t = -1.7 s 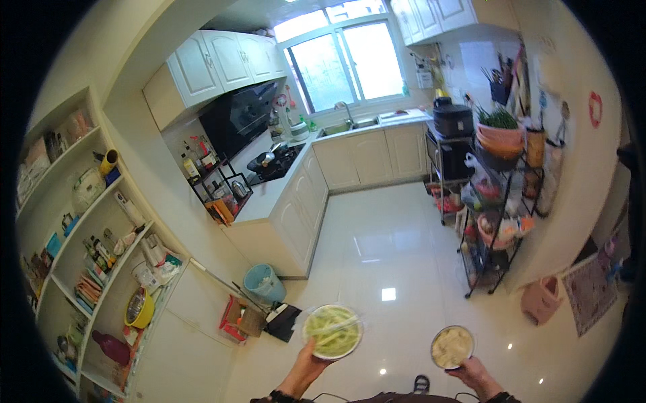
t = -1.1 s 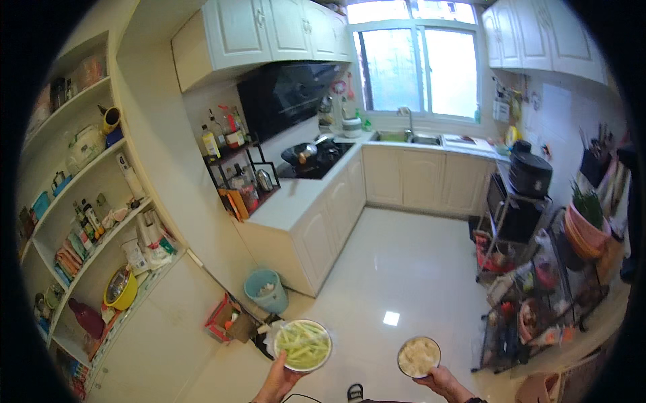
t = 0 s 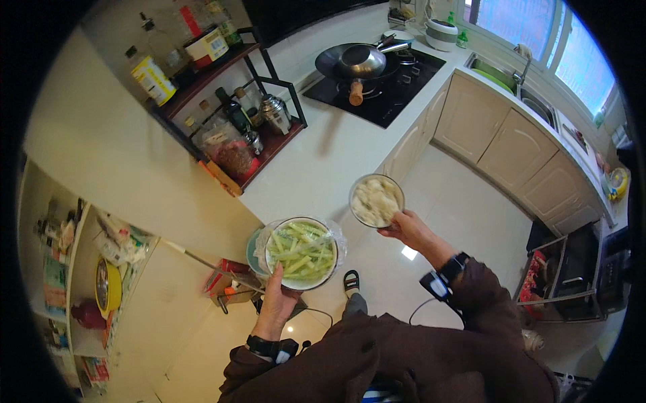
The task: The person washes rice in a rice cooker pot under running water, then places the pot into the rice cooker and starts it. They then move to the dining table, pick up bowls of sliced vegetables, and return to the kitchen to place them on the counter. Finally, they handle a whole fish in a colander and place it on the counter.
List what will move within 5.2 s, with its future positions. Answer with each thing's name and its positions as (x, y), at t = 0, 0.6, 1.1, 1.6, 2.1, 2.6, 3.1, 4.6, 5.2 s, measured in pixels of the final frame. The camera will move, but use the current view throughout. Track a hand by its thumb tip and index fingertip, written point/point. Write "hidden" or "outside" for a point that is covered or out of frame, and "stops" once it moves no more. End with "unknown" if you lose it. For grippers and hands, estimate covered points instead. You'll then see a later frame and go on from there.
bowl of sliced green vegetables: (301, 252) (281, 187) (300, 187) (298, 187) (299, 182) (294, 179) stops
small bowl of cooked rice: (376, 200) (332, 148) (332, 145) (332, 145) (332, 145) (332, 145) (333, 149) (436, 58) (416, 55)
clear plastic bowl cover: (303, 248) (283, 194) (304, 195) (306, 181) (277, 194) (302, 202) (337, 195) (505, 176) (511, 151)
left hand: (277, 263)/(291, 254) (263, 204)/(277, 201) (280, 204)/(293, 202) (284, 201)/(296, 200) (288, 202)/(297, 202) (296, 204)/(294, 197) (303, 239)/(297, 221) (435, 66)/(437, 69) (415, 60)/(418, 63)
right hand: (392, 218)/(382, 217) (349, 165)/(345, 169) (328, 180)/(326, 187) (329, 160)/(328, 164) (286, 206)/(285, 210) (322, 195)/(325, 202) (345, 166)/(343, 180) (513, 172)/(508, 174) (510, 149)/(509, 150)

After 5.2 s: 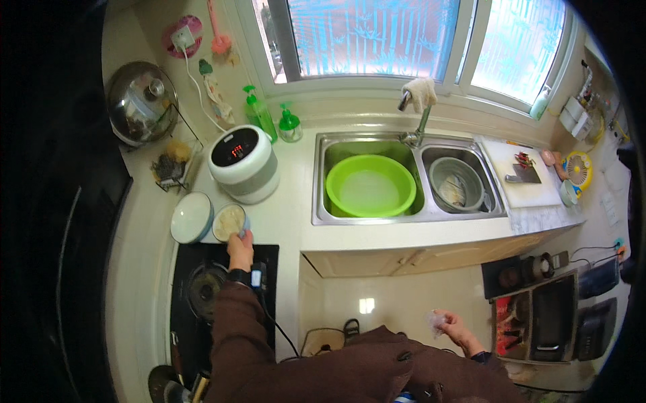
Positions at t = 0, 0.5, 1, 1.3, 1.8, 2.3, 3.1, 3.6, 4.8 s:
clear plastic bowl cover: (437, 322) (392, 257) (358, 347) outside outside hidden hidden hidden hidden
left hand: (235, 230)/(241, 231) (281, 254)/(280, 248) (364, 357)/(360, 355) outside outside unknown
right hand: (435, 325)/(434, 315) (413, 249)/(399, 243) (359, 339)/(342, 340) outside outside unknown

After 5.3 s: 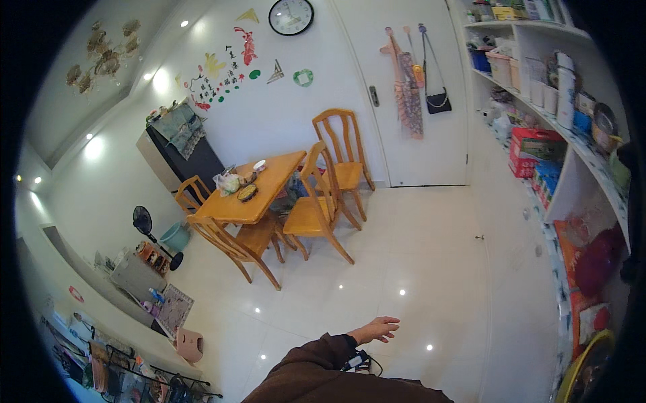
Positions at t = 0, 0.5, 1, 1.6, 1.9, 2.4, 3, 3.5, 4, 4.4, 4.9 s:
blue plate of lotus root: (247, 179) (247, 179) (247, 179) (247, 179) (247, 179) (247, 179) (249, 178) (229, 180) (219, 188) (221, 196) (222, 199)
left hand: (397, 328)/(397, 322) (311, 281)/(315, 281) (253, 262)/(255, 264) (225, 233)/(225, 234) (205, 205)/(205, 202) (205, 184)/(205, 184) (229, 190)/(231, 194) (221, 192)/(230, 193) (209, 200)/(218, 199) (212, 205)/(219, 204) (213, 208)/(221, 207)

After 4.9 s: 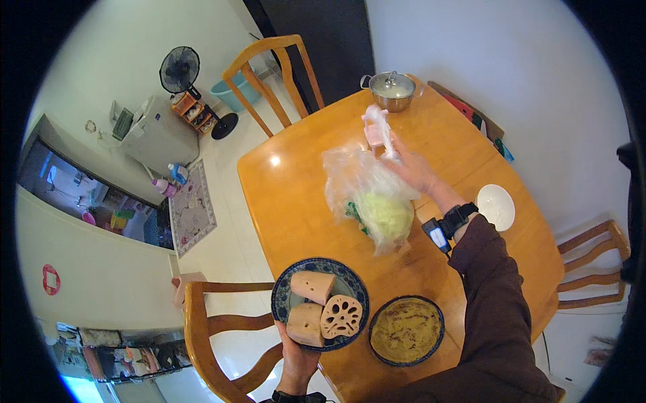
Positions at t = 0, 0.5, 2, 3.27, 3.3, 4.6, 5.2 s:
blue plate of lotus root: (320, 304) (314, 325) (316, 376) (315, 386) (314, 387) outside outside
blue dish of yellow food: (406, 330) (406, 330) (406, 330) (406, 330) (406, 330) (411, 316) (444, 320)
plastic bag of cabbage and greens: (371, 204) (377, 203) (470, 308) (480, 313) (481, 311) (486, 306) (448, 328)
small plastic bag with pale green gourd: (389, 161) hidden (485, 275) (461, 304) (461, 304) (477, 283) hidden
left hand: (275, 320)/(304, 302) (268, 343)/(299, 324) (272, 382)/(298, 365) (272, 395)/(293, 377) (272, 395)/(293, 378) (298, 400)/(317, 387) outside/(318, 393)
right hand: (385, 163)/(389, 145) (399, 162)/(394, 155) (470, 316)/(469, 305) (452, 360)/(447, 351) (452, 361)/(449, 351) (447, 304)/(444, 301) (484, 309)/(480, 302)

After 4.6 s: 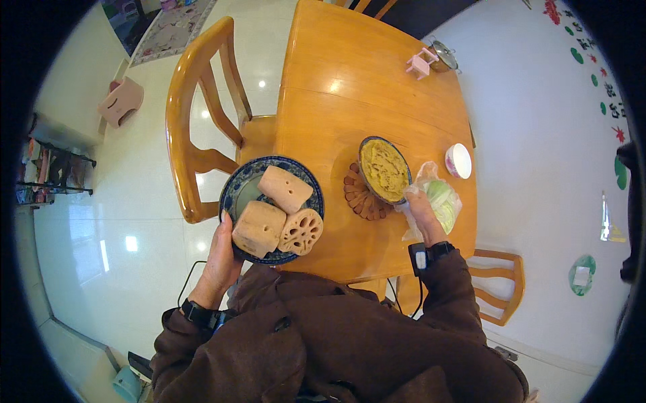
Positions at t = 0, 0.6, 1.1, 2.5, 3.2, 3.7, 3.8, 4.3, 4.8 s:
blue plate of lotus root: (272, 211) (264, 224) (282, 210) (189, 110) hidden hidden hidden hidden hidden
blue dish of yellow food: (385, 170) (421, 185) (409, 187) (292, 41) (152, 22) (78, 49) hidden hidden hidden
plastic bag of cabbage and greens: (440, 210) (397, 213) (412, 248) (350, 56) (186, 32) (104, 36) (91, 44) hidden hidden
left hand: (223, 213)/(250, 205) (216, 224)/(242, 219) (218, 210)/(257, 209) (159, 206)/(175, 164) unknown
right hand: (405, 191)/(399, 188) (437, 212)/(434, 205) (439, 205)/(434, 202) (324, 36)/(320, 35) (181, 11)/(184, 11) (97, 31)/(98, 30) (87, 36)/(87, 36) unknown

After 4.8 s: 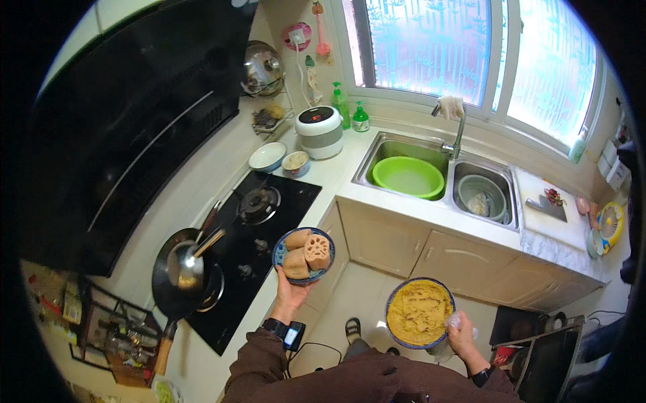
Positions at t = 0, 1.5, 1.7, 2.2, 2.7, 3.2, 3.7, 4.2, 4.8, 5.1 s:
blue plate of lotus root: (304, 255) (294, 192) (294, 192) (294, 192) (294, 192) (294, 192) (294, 192) (294, 192) hidden hidden
blue dish of yellow food: (420, 312) (358, 224) (355, 220) (345, 183) (334, 176) stops
plastic bag of cabbage and greens: (442, 350) (379, 265) (380, 261) (381, 249) (396, 227) (388, 203) (364, 199) (410, 234) (508, 243) (545, 206)
small plastic bag with pale green gourd: hidden hidden hidden (393, 236) (413, 215) (401, 190) (362, 157) (410, 186) (528, 207) (554, 192)
left hand: (277, 263)/(298, 256) (315, 220)/(328, 228) (332, 221)/(346, 231) (328, 190)/(341, 195) (323, 180)/(333, 185) (324, 186)/(334, 196) (349, 208)/(353, 203) (381, 227)/(386, 233) (483, 242)/(480, 249) (496, 213)/(496, 225)
right hand: (447, 323)/(449, 317) (389, 236)/(391, 235) (387, 235)/(390, 234) (413, 225)/(405, 227) (438, 206)/(429, 206) (424, 173)/(417, 174) (394, 129)/(383, 136) (431, 163)/(424, 168) (546, 197)/(543, 195) (577, 190)/(573, 188)

